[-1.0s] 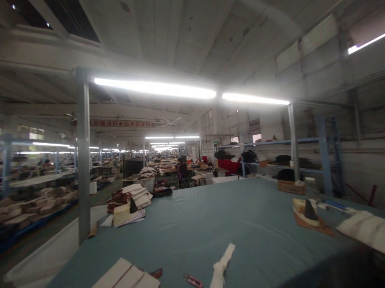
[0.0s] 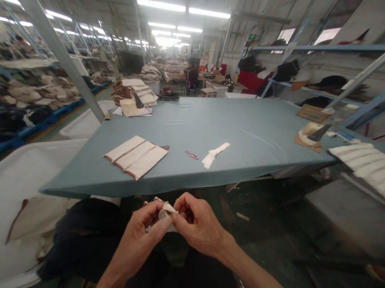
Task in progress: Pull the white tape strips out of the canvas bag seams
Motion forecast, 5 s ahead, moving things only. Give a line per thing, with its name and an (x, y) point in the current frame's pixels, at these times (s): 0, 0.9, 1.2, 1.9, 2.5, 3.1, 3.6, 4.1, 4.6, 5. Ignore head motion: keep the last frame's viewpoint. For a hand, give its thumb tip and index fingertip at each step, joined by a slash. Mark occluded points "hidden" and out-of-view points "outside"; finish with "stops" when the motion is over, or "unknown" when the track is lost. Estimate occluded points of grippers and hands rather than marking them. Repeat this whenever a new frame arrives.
cream canvas bag with brown lining: (165, 218) (158, 220) (154, 219) (163, 219) (171, 244) (167, 226) (183, 218) (194, 212) (190, 201) (203, 189)
left hand: (170, 214)/(170, 224) (159, 213)/(162, 227) (158, 214)/(162, 225) (165, 211)/(166, 223) (163, 210)/(163, 222) unknown
right hand: (170, 216)/(175, 217) (162, 215)/(169, 218) (162, 220)/(166, 222) (165, 218)/(170, 221) (164, 224)/(174, 233) (170, 223)/(180, 234) (202, 187)/(202, 190) (208, 163)/(208, 166) (208, 162)/(211, 166) (213, 156)/(214, 163)

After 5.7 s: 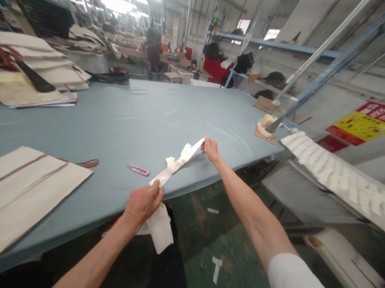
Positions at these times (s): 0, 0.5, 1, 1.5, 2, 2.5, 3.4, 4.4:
cream canvas bag with brown lining: (155, 227) (157, 221) (159, 220) (159, 226) hidden hidden hidden (91, 246)
white tape strip: (192, 150) (201, 146) (227, 143) (204, 144) outside hidden hidden (197, 215)
bunch of cream tape strips: (172, 166) (173, 165) (173, 165) (171, 167) (168, 176) stops
left hand: (159, 188)/(157, 186) (158, 188)/(157, 185) (158, 188)/(157, 185) (148, 187)/(150, 181) outside unknown
right hand: (201, 137)/(200, 141) (211, 129)/(210, 131) (238, 130)/(235, 132) (206, 136)/(203, 150) unknown

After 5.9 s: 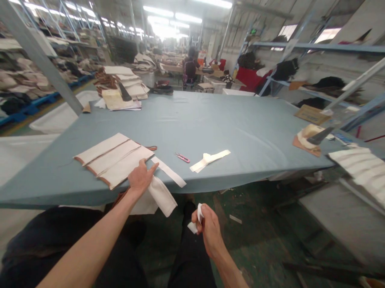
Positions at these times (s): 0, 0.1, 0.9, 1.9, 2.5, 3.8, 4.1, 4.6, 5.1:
cream canvas bag with brown lining: (153, 198) (154, 198) (153, 282) outside outside outside outside outside outside
white tape strip: (196, 219) (195, 219) (136, 251) (119, 279) (127, 272) outside outside outside outside
left hand: (156, 164)/(145, 163) (154, 165)/(145, 165) (162, 221)/(154, 191) outside outside (119, 284)/outside (117, 273)/outside (107, 286)/outside outside
right hand: (202, 203)/(195, 220) (201, 201)/(194, 218) (154, 183)/(169, 194) (146, 275)/(146, 258) (128, 262)/(132, 266) (149, 287)/outside (124, 287)/outside outside outside

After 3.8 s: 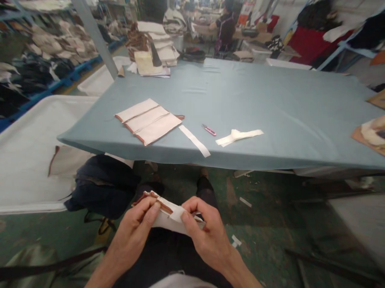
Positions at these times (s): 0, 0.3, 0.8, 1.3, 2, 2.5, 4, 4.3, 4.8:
cream canvas bag with brown lining: (165, 218) (157, 212) (155, 223) (149, 230) (156, 220) (159, 216) (153, 221) (152, 220) (157, 217)
white tape strip: (179, 214) (172, 207) (167, 209) (167, 215) (173, 205) (174, 202) (167, 205) (167, 205) (170, 207)
left hand: (160, 204)/(163, 217) (161, 194)/(166, 211) (155, 199)/(158, 224) (154, 205)/(148, 231) (159, 201)/(164, 213) (162, 202)/(168, 207) (154, 196)/(155, 218) (152, 198)/(152, 219) (158, 207)/(162, 211)
right hand: (183, 212)/(185, 222) (170, 201)/(177, 212) (164, 208)/(173, 220) (160, 208)/(168, 220) (167, 198)/(173, 208) (166, 197)/(176, 205) (160, 201)/(169, 208) stops

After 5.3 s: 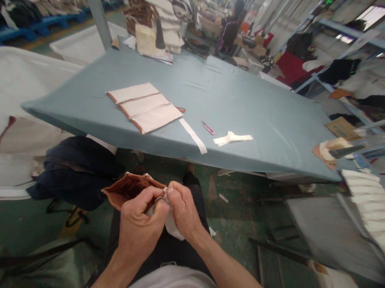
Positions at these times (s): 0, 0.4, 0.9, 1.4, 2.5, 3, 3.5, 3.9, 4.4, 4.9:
cream canvas bag with brown lining: (153, 204) (163, 212) (165, 223) (176, 222) (171, 230) (176, 229) (175, 233) (176, 234) (185, 235) (180, 228)
white tape strip: (171, 216) (173, 215) (182, 226) (192, 243) (172, 241) (176, 247) (186, 260) (179, 259) (183, 257) (181, 247)
left hand: (161, 200)/(168, 205) (159, 201)/(161, 212) (167, 198)/(170, 204) (174, 201)/(179, 212) (154, 196)/(167, 197) (154, 207)/(173, 208) (164, 205)/(157, 221) (166, 205)/(160, 223) (183, 201)/(158, 221) (183, 203)/(158, 220)
right hand: (167, 189)/(173, 202) (165, 187)/(174, 203) (184, 256)/(201, 264) (192, 211)/(187, 180) (168, 200)/(173, 202) (168, 207)/(172, 206) (183, 215)/(186, 219) (176, 215)/(182, 218) (184, 214)/(193, 221) (183, 202)/(184, 214)

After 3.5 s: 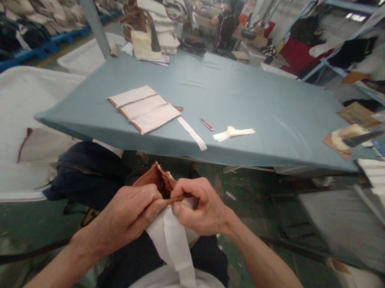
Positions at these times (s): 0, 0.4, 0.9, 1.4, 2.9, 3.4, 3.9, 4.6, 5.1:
cream canvas bag with brown lining: (168, 224) (168, 224) (176, 225) (173, 219) (185, 245) (175, 241) (177, 220) (180, 232) (171, 234)
white tape strip: (178, 248) (171, 247) (173, 244) (173, 236) (188, 260) hidden hidden hidden hidden
left hand: (158, 198)/(152, 213) (158, 198)/(154, 215) (173, 193)/(153, 213) (174, 195)/(153, 213) (170, 232)/(163, 247) unknown
right hand: (175, 206)/(178, 210) (169, 206)/(175, 210) (174, 205)/(185, 212) (174, 194)/(177, 206) (179, 227)/(193, 223) (229, 255)/(198, 227) (192, 211)/(197, 208) (173, 206)/(197, 201) (170, 197)/(190, 199)

